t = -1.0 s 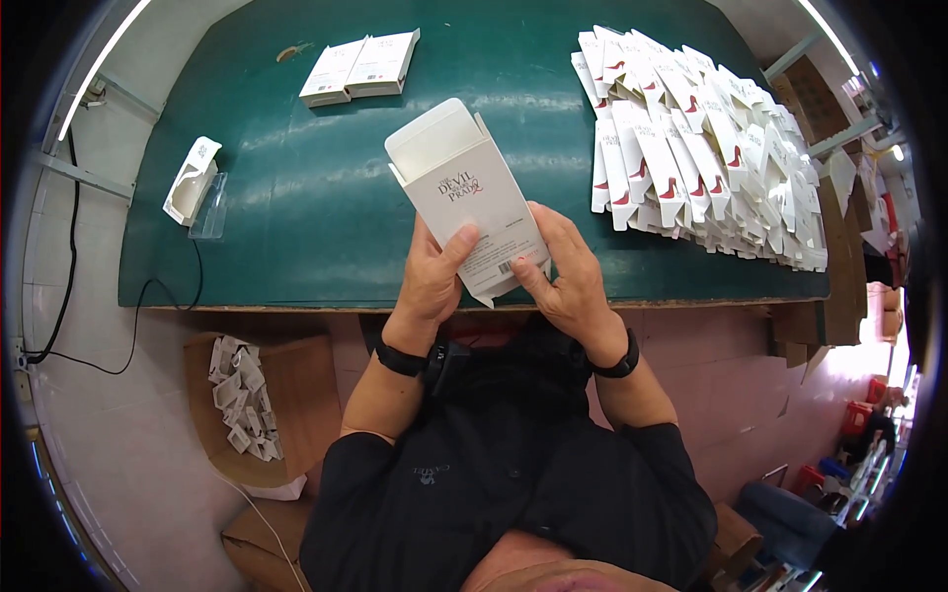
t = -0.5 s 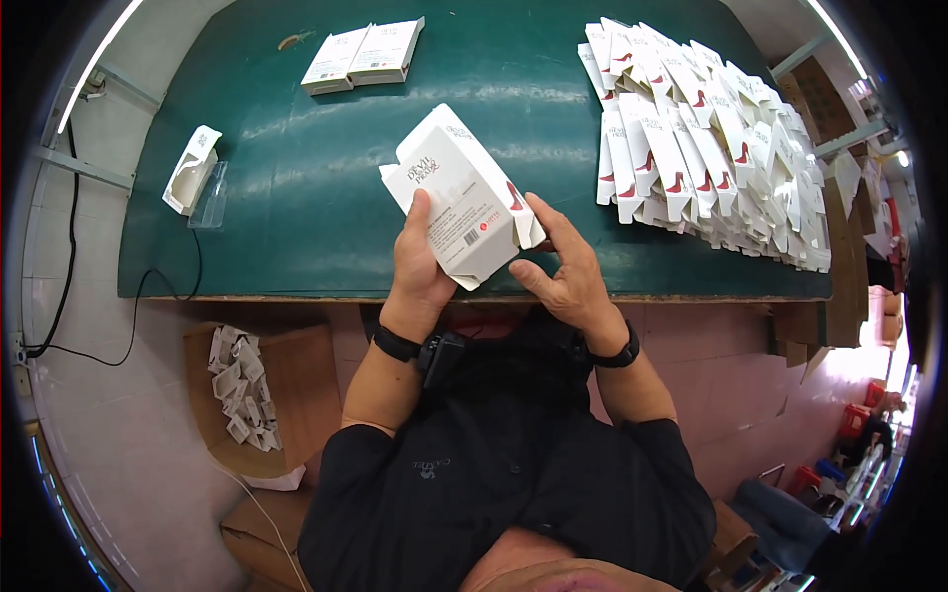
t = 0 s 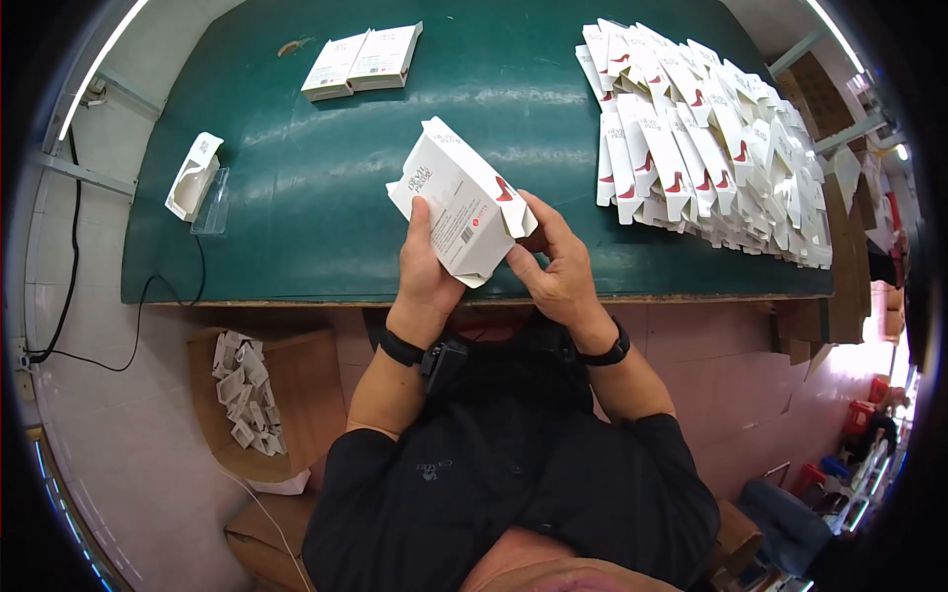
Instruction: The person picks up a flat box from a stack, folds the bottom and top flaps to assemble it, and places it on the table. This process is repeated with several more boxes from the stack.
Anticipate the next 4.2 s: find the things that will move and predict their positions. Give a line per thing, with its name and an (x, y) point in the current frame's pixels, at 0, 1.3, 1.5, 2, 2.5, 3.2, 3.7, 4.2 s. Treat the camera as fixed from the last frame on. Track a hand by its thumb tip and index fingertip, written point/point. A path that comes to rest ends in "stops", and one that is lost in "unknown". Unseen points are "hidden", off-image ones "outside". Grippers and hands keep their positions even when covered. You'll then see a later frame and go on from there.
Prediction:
white printed cardboard box: (461, 204) (438, 196) (455, 195) (509, 190) (498, 241) (496, 255) (494, 258) (492, 263)
left hand: (415, 198)/(459, 179) (383, 213)/(443, 180) (398, 218)/(456, 182) (504, 328)/(533, 280) (462, 264)/(435, 192) (475, 284)/(438, 214) (478, 279)/(425, 218) (471, 288)/(425, 234)
right hand: (504, 253)/(520, 196) (482, 274)/(491, 218) (479, 261)/(496, 208) (558, 206)/(577, 158) (537, 249)/(552, 180) (520, 265)/(536, 202) (531, 264)/(558, 205) (526, 270)/(553, 205)

